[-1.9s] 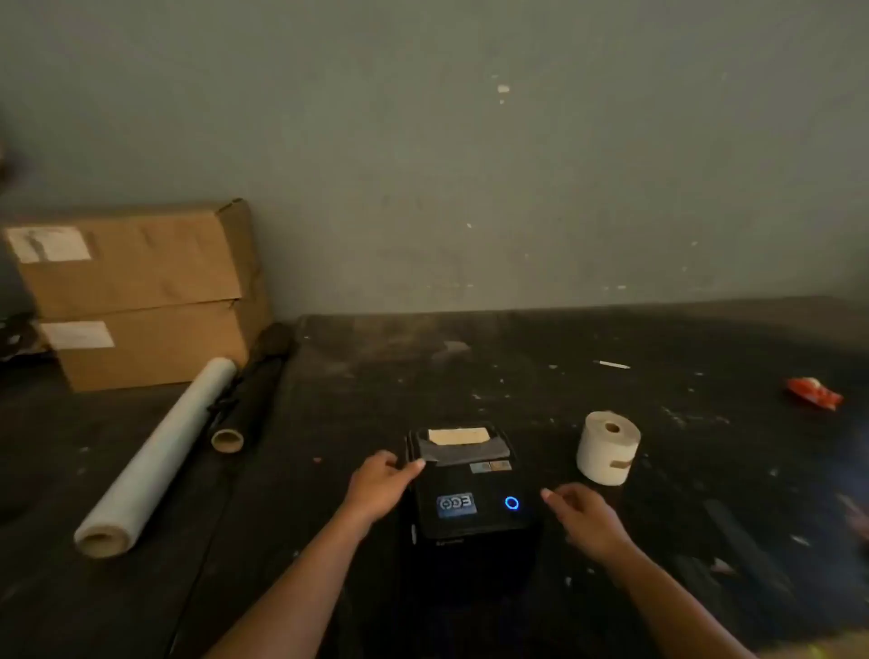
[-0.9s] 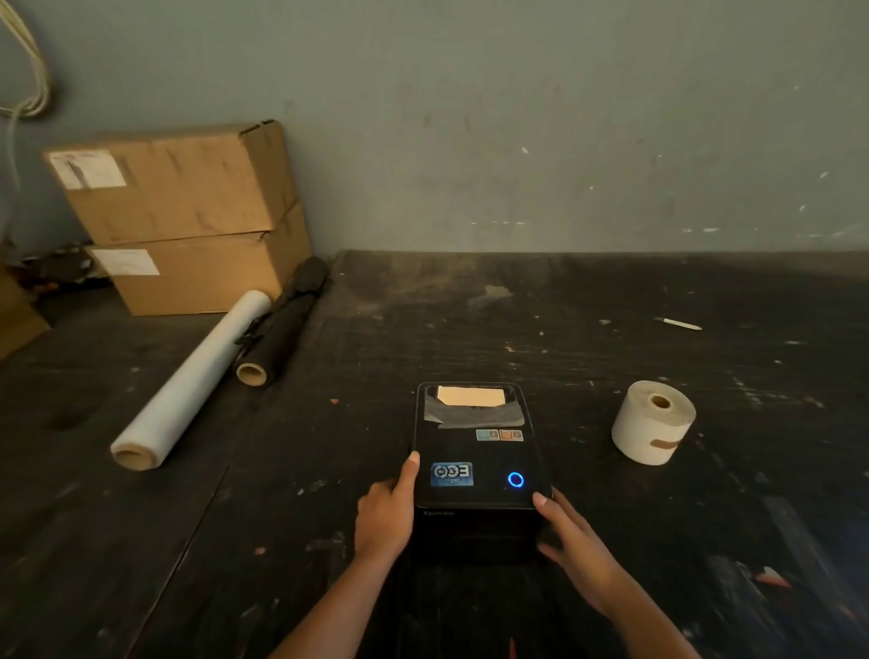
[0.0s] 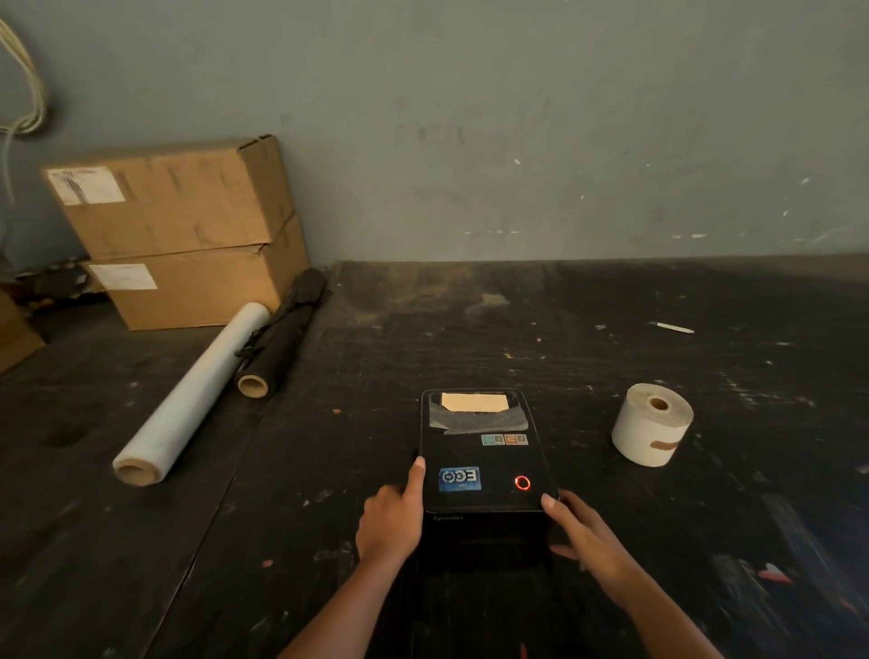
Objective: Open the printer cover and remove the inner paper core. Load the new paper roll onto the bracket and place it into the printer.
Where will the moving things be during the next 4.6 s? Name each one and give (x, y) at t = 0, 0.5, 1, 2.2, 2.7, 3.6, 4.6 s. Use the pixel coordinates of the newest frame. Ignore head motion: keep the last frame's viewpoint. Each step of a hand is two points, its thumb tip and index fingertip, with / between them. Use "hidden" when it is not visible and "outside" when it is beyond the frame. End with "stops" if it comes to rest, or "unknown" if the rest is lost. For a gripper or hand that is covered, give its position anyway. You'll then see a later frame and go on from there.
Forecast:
black label printer with hinged cover: (481, 469) (477, 467) (476, 434) (471, 418) stops
brown cardboard core: hidden hidden (467, 438) (478, 436) (478, 432) (633, 493) (712, 524)
black plastic roll spindle: hidden hidden (505, 437) (512, 435) (513, 430) (690, 498) (760, 524)
black plastic spindle end disc: hidden hidden hidden (439, 441) (440, 433) (574, 487) (575, 565)
left hand: (416, 457)/(413, 496) (419, 420)/(417, 459) (435, 343)/(428, 376) (445, 438)/(439, 427) (444, 425)/(446, 420) (575, 481)/(584, 475) (602, 561)/(576, 527)
right hand: (541, 496)/(551, 486) (539, 457)/(544, 467) (530, 343)/(524, 386) (519, 453)/(522, 425) (504, 440)/(505, 419) (701, 496)/(680, 489) (750, 515)/(731, 518)

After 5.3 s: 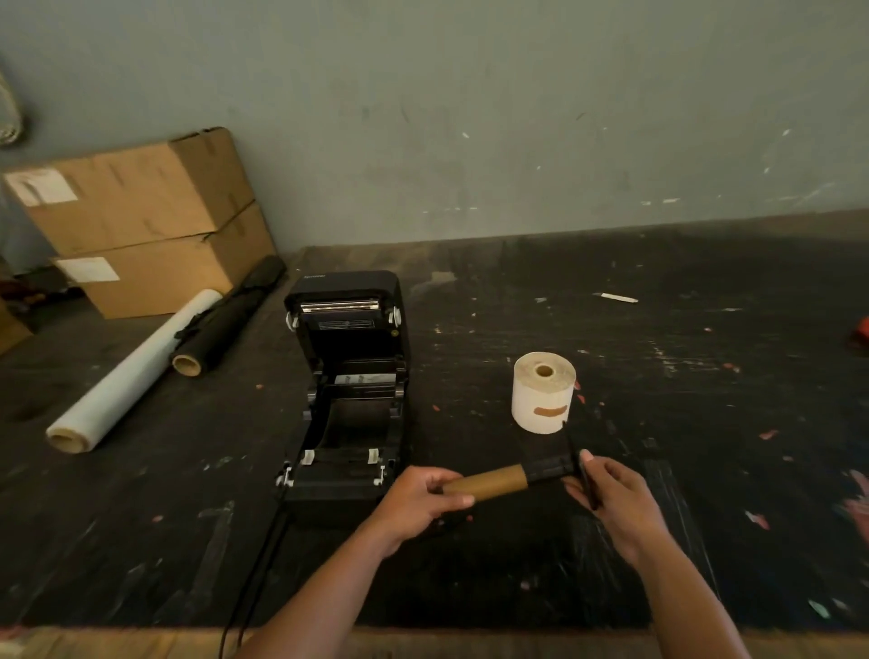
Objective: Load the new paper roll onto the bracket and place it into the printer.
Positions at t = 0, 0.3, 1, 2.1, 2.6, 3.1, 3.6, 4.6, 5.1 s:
brown cardboard core: (486, 485) (462, 483) (480, 493) (487, 508) stops
white paper roll: (543, 393) (543, 393) (543, 393) (537, 393) (527, 400) (528, 408) (529, 409) (525, 408) (522, 410)
black plastic roll spindle: (557, 466) (586, 496) (559, 514) hidden hidden hidden hidden (560, 507) (560, 507)
brown tape strip: (550, 410) (550, 410) (550, 410) hidden (535, 401) (538, 401) (542, 396) (554, 384) (598, 429)
left hand: (471, 496)/(473, 480) (456, 495)/(449, 487) (477, 511)/(459, 483) (520, 411)/(517, 379) (525, 385)/(497, 377) (527, 387)/(503, 386) (529, 389)/(503, 383) (528, 384)/(499, 388) (523, 393)/(499, 398)
right hand: (584, 458)/(569, 464) (623, 480)/(613, 487) (589, 492)/(588, 505) (530, 404)/(537, 376) (542, 386)/(545, 397) (549, 391)/(548, 371) (544, 397)/(536, 388) (558, 406)/(553, 398) (601, 445)/(597, 432)

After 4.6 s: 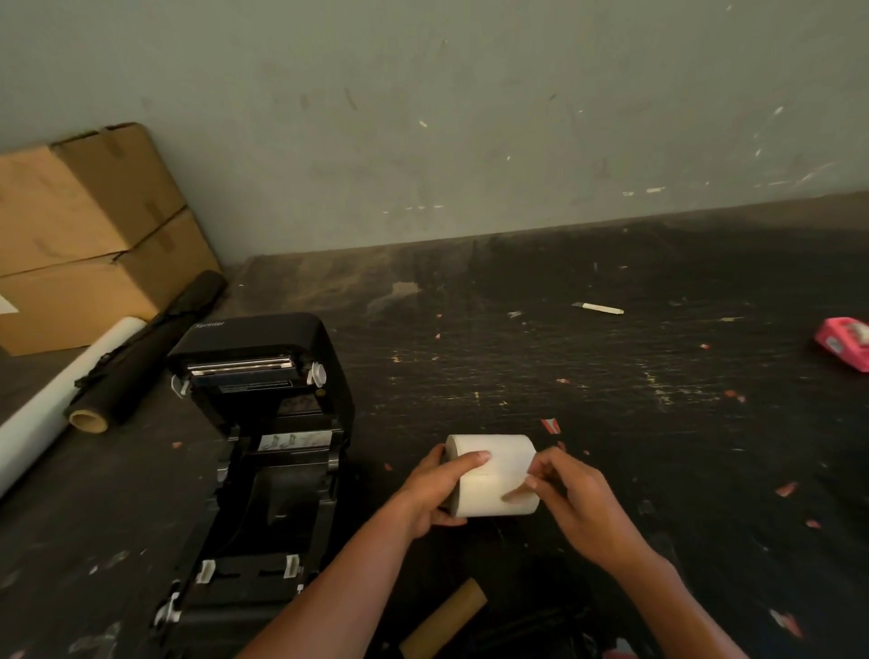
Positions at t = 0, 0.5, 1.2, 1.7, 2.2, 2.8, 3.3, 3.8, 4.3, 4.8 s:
white paper roll: (492, 476) (489, 478) (423, 495) (373, 539) (375, 527) (382, 534) (403, 536) (452, 524) (546, 525) (570, 577)
black plastic roll spindle: (536, 628) (536, 628) (537, 628) (550, 568) (495, 467) (436, 508) (465, 518) (471, 525) (475, 530) (496, 582)
brown tape strip: (517, 493) (578, 524) (589, 520) stops
left hand: (492, 453)/(461, 444) (487, 465)/(461, 458) (394, 498)/(400, 484) (329, 565)/(352, 516) (325, 562)/(349, 498) (348, 575)/(370, 494) (375, 571)/(388, 493) (423, 548)/(416, 468) (442, 636)/(427, 586) outside/(394, 588)
right hand: (530, 486)/(523, 478) (588, 515)/(581, 498) (549, 568)/(574, 580) (554, 540)/(569, 520) (517, 425)/(539, 392) (438, 484)/(426, 454) (450, 487)/(455, 447) (488, 487)/(503, 458) (586, 506)/(585, 487) (606, 552)/(605, 542)

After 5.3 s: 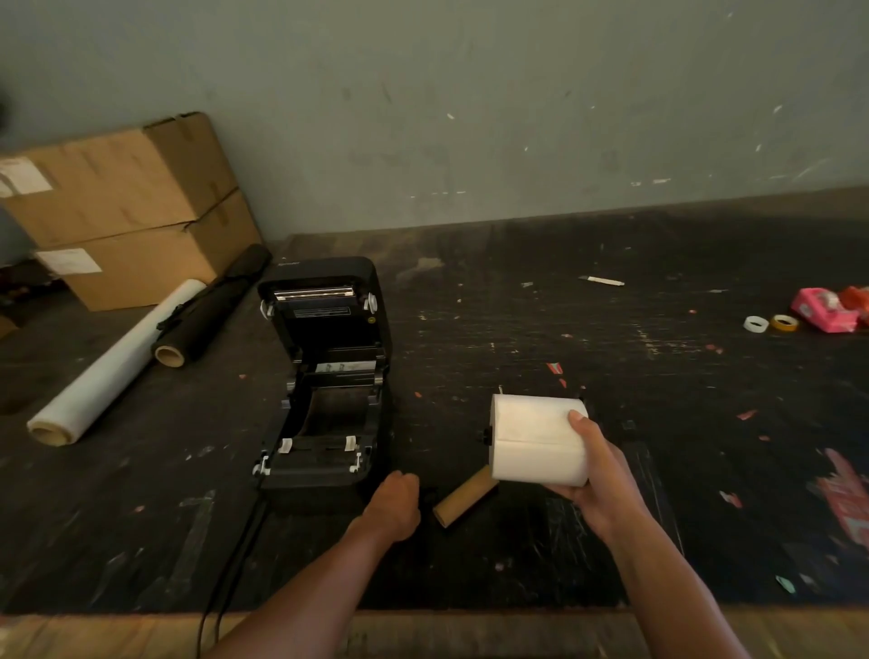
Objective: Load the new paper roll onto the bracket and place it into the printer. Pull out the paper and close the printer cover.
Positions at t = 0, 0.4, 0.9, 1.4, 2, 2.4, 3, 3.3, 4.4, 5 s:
white paper roll: (539, 439) (539, 451) (546, 455) (537, 444) (486, 405) (380, 371) (295, 383) (268, 378) (300, 365) (325, 387)
black plastic roll spindle: (487, 435) (490, 447) (495, 451) (487, 439) (434, 403) (327, 376) (333, 372) (304, 369) (336, 356) (360, 383)
black plastic spindle end disc: (421, 508) (434, 493) (439, 488) (426, 489) (359, 383) (221, 362) (122, 373) (84, 374) (189, 350) (240, 359)
left hand: (413, 506)/(416, 484) (429, 505)/(433, 457) (434, 501)/(438, 471) (417, 506)/(420, 473) (393, 407)/(398, 372) (314, 386)/(329, 353) (267, 398)/(284, 356) (239, 400)/(255, 347) (272, 363)/(282, 345) (299, 385)/(297, 362)
right hand: (563, 418)/(563, 419) (562, 427)/(562, 432) (569, 433)/(569, 437) (557, 421)/(558, 425) (508, 382)/(514, 385) (392, 348)/(408, 347) (279, 365)/(353, 343) (253, 364)/(332, 336) (340, 355)/(339, 357) (363, 386)/(361, 386)

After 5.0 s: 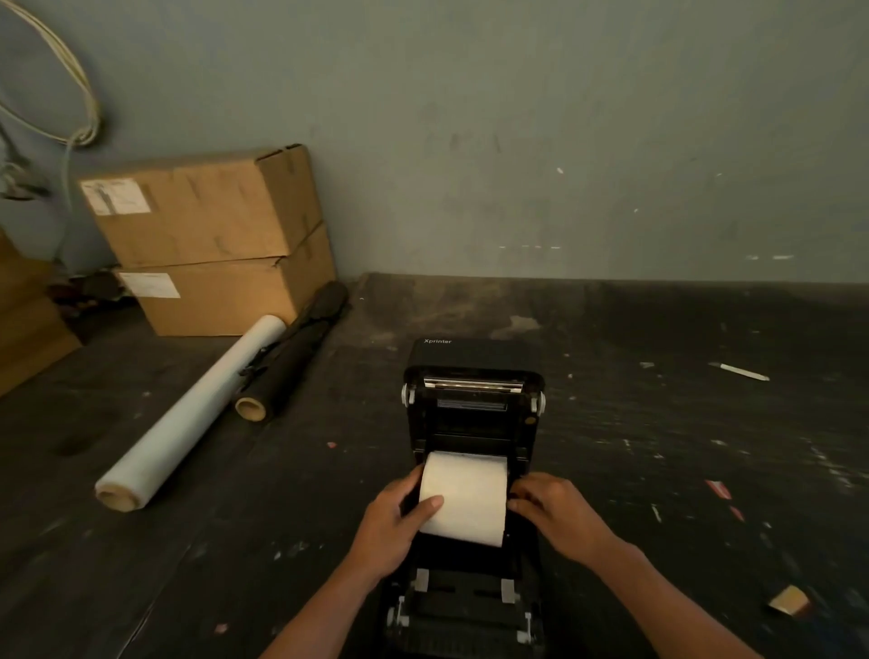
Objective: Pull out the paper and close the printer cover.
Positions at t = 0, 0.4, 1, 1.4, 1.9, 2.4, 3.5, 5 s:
white paper roll: (464, 499) (466, 504) (466, 510) (466, 510) (467, 513) (465, 517) stops
left hand: (440, 497)/(429, 459) (441, 510)/(430, 469) (440, 517)/(424, 476) (438, 524)/(423, 516) (436, 531)/(430, 536) (437, 550)/(430, 566) (435, 555)/(426, 574) (437, 559)/(416, 574)
right hand: (511, 502)/(504, 499) (514, 505)/(503, 495) (525, 523)/(522, 492) (493, 536)/(504, 529) (500, 545)/(502, 533) (497, 567)/(501, 584) (496, 564)/(497, 569) (480, 585)/(472, 558)

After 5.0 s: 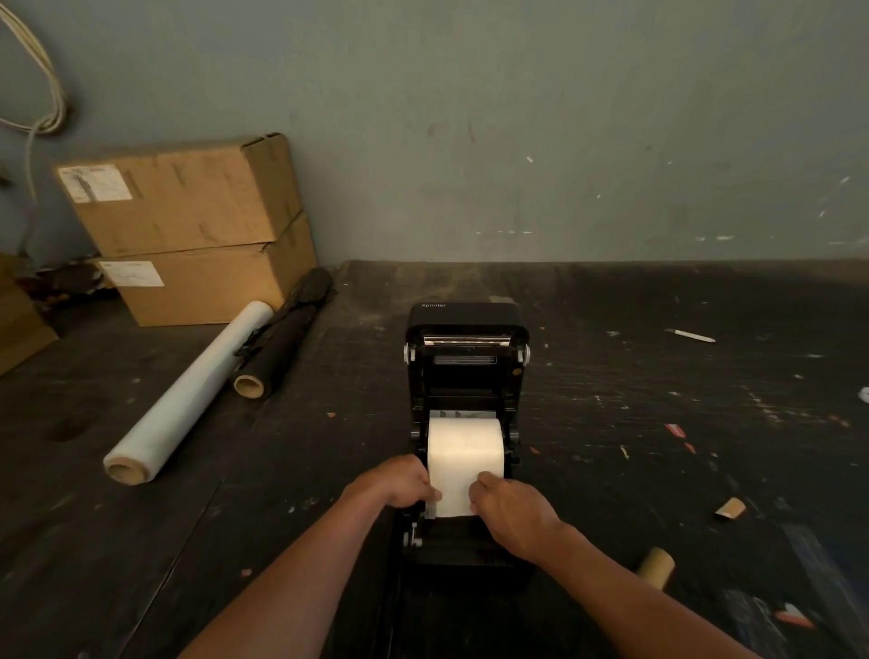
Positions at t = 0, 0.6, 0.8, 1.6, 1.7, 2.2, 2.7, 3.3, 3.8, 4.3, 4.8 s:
left hand: (441, 494)/(425, 505) (446, 498)/(430, 507) (447, 503)/(434, 501) (453, 501)/(444, 507) (453, 502)/(445, 506) (456, 506)/(448, 509) (455, 506)/(449, 510) (440, 510)/(438, 507) (433, 510)/(433, 509) (432, 515)/(437, 517) (426, 533)/(434, 532)
right hand: (480, 511)/(472, 491) (501, 491)/(499, 496) (500, 490)/(502, 504) (498, 492)/(502, 492) (497, 491)/(501, 493) (500, 491)/(503, 486) (477, 508)/(472, 503) (481, 518)/(476, 508) (479, 515)/(476, 510) (481, 520)/(476, 515) (480, 540)/(474, 514)

